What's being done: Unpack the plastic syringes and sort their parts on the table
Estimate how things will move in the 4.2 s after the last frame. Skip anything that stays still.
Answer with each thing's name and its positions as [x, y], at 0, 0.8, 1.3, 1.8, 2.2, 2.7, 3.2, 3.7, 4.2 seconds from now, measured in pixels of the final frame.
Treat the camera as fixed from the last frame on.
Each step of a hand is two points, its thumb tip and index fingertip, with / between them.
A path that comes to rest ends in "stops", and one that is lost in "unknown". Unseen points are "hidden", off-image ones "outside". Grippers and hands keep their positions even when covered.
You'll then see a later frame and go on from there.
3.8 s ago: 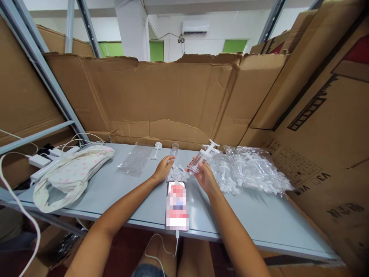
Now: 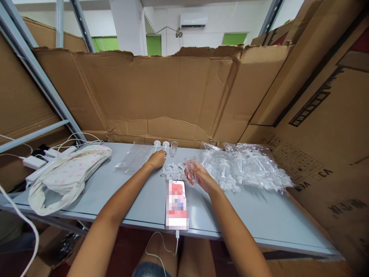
clear syringe barrel: [190, 168] [194, 154] [181, 145] [179, 146] [179, 147] [179, 148] [179, 148] hidden hidden
clear plastic bag: [210, 159] [210, 159] [210, 159] [210, 159] [210, 159] [212, 156] [208, 151] [191, 146] [181, 147]
clear syringe with white plunger: hidden hidden hidden hidden hidden hidden [203, 150] [190, 149] [185, 153]
bunch of small white nozzle tips: hidden hidden hidden hidden hidden hidden [200, 167] [196, 163] [186, 170]
left hand: [165, 159]/[167, 156] [191, 168]/[197, 152] [181, 154]/[184, 143] [179, 156]/[181, 146] [181, 156]/[182, 146] [195, 161]/[196, 155] [201, 160]/[196, 151] [190, 153]/[189, 148] [181, 155]/[180, 147]
right hand: [190, 166]/[186, 166] [195, 159]/[192, 156] [196, 159]/[194, 154] [196, 159]/[193, 155] [204, 161]/[208, 154] [205, 165]/[215, 159] [203, 161]/[208, 150] [195, 162]/[197, 150] [197, 159]/[195, 160]

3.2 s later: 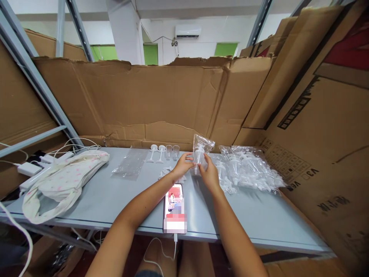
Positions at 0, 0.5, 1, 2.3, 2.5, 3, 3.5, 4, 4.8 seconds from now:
clear plastic bag: [201, 153] [185, 148] [178, 149] [173, 144] [172, 144] [174, 146] stops
clear syringe with white plunger: [199, 153] [186, 152] [182, 157] [180, 153] [179, 152] [180, 154] [179, 154] [178, 153] [176, 156]
bunch of small white nozzle tips: [197, 169] [192, 166] [183, 173] [190, 159] [192, 157] [194, 159] [193, 159] stops
left hand: [198, 163]/[193, 154] [187, 156]/[186, 151] [178, 158]/[177, 150] [175, 159]/[173, 153] [173, 157]/[173, 154] [176, 161]/[175, 157] [177, 163]/[175, 164] stops
right hand: [200, 164]/[204, 153] [192, 165]/[193, 153] [193, 162]/[191, 163] [186, 167]/[182, 165] [189, 165]/[188, 162] [188, 165]/[187, 159] [188, 165]/[185, 161] stops

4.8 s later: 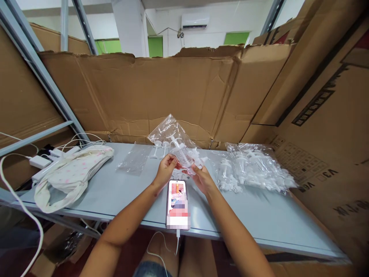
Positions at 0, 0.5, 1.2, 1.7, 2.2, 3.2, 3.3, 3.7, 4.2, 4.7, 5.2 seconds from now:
clear plastic bag: [176, 144] [178, 148] [185, 150] [186, 149] [184, 150] [180, 152] [181, 152] [185, 151] [188, 153] [187, 154] [187, 156]
clear syringe with white plunger: [180, 152] [182, 153] [184, 154] [185, 154] [184, 154] [185, 155] [186, 155] [187, 156] [187, 157] [183, 158] [183, 159]
bunch of small white nozzle tips: [196, 158] [201, 156] [204, 154] [205, 153] [203, 153] [202, 153] [203, 153] [205, 152] [205, 153] [203, 154] [202, 157]
left hand: [179, 158]/[177, 161] [160, 148]/[153, 140] [165, 157]/[164, 152] [157, 150]/[158, 150] [149, 149]/[149, 148] [148, 144]/[145, 148] [149, 144]/[144, 148] [146, 143]/[144, 145] [158, 152]/[161, 149] [163, 158]/[168, 148] [164, 163]/[173, 153]
right hand: [192, 164]/[188, 158] [196, 162]/[194, 159] [202, 159]/[204, 162] [203, 158]/[204, 160] [199, 159]/[202, 160] [201, 160]/[202, 160] [202, 160]/[203, 159] [203, 159]/[204, 158] [202, 161]/[202, 158] [200, 163]/[200, 158] [199, 166]/[197, 159]

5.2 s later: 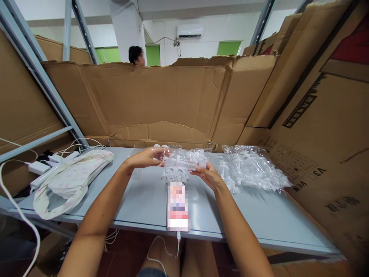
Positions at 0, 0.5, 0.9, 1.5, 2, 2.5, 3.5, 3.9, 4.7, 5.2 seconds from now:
clear plastic bag: [185, 158] [182, 158] [181, 151] [184, 141] [191, 139] [187, 138] [185, 140] [183, 146] [189, 161] [189, 155]
clear syringe with white plunger: [182, 162] [178, 159] [166, 149] [145, 139] [149, 167] [155, 173] [155, 170] [156, 173] stops
left hand: [164, 165]/[172, 156] [162, 152]/[166, 146] [143, 136]/[143, 129] [112, 147]/[105, 143] [129, 184]/[123, 180] [138, 190]/[138, 187] [150, 179]/[151, 177] [160, 155]/[159, 144] [165, 161]/[172, 158] [163, 156]/[170, 152]
right hand: [197, 168]/[196, 161] [195, 170]/[191, 161] [198, 167]/[193, 157] [202, 161]/[199, 154] [205, 158]/[205, 153] [203, 159]/[202, 153] [202, 160]/[201, 154] [199, 161]/[199, 157] [201, 163]/[199, 154] [209, 159]/[206, 152]

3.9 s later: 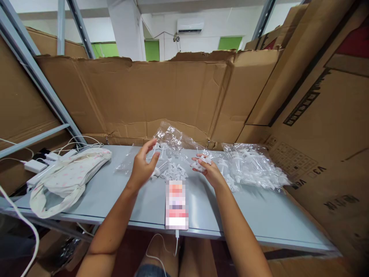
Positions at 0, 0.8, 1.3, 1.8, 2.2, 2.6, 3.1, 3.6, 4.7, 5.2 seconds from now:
clear plastic bag: [182, 144] [188, 159] [188, 154] [197, 147] [198, 148] [202, 147] [204, 145] [204, 145] [211, 143] [206, 143]
bunch of small white nozzle tips: [201, 162] [199, 162] [197, 159] [195, 159] [191, 161] [188, 162] [181, 167] [179, 169] stops
left hand: [158, 154]/[157, 142] [164, 159]/[171, 157] [162, 154]/[169, 150] [168, 155]/[176, 151] [173, 157]/[180, 153] [177, 167]/[181, 156] [175, 171]/[183, 164] [175, 172]/[181, 168] [176, 164]/[179, 159] [177, 161]/[175, 162]
right hand: [199, 160]/[198, 156] [200, 162]/[199, 152] [208, 157]/[206, 150] [200, 161]/[198, 148] [196, 159]/[196, 148] [197, 160]/[197, 149] [199, 158]/[199, 149] [199, 159]/[199, 150] [206, 155]/[206, 148] [200, 159]/[199, 147]

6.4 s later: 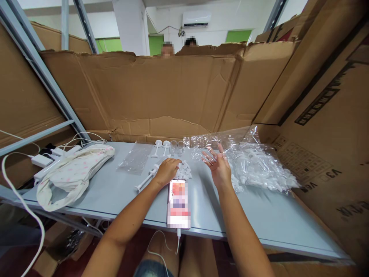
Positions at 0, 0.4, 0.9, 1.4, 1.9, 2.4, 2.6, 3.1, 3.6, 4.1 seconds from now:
clear plastic bag: [220, 143] [220, 144] [202, 153] [187, 178] [191, 186] [180, 183] [180, 182] [179, 182] [177, 183] [187, 170]
left hand: [178, 167]/[183, 165] [176, 160]/[178, 157] [169, 149]/[176, 150] [174, 154]/[172, 157] [180, 160]/[176, 163] [176, 155]/[174, 160] [177, 157]/[174, 161] [178, 158]/[175, 161] [174, 154]/[173, 158] [179, 158]/[177, 161]
right hand: [218, 152]/[219, 144] [221, 153]/[220, 144] [204, 157]/[193, 153] [192, 173]/[182, 175] [202, 156]/[199, 159] [198, 159]/[199, 163] [199, 159]/[199, 162] [197, 159]/[197, 164] [197, 160]/[196, 163] [202, 157]/[202, 160]

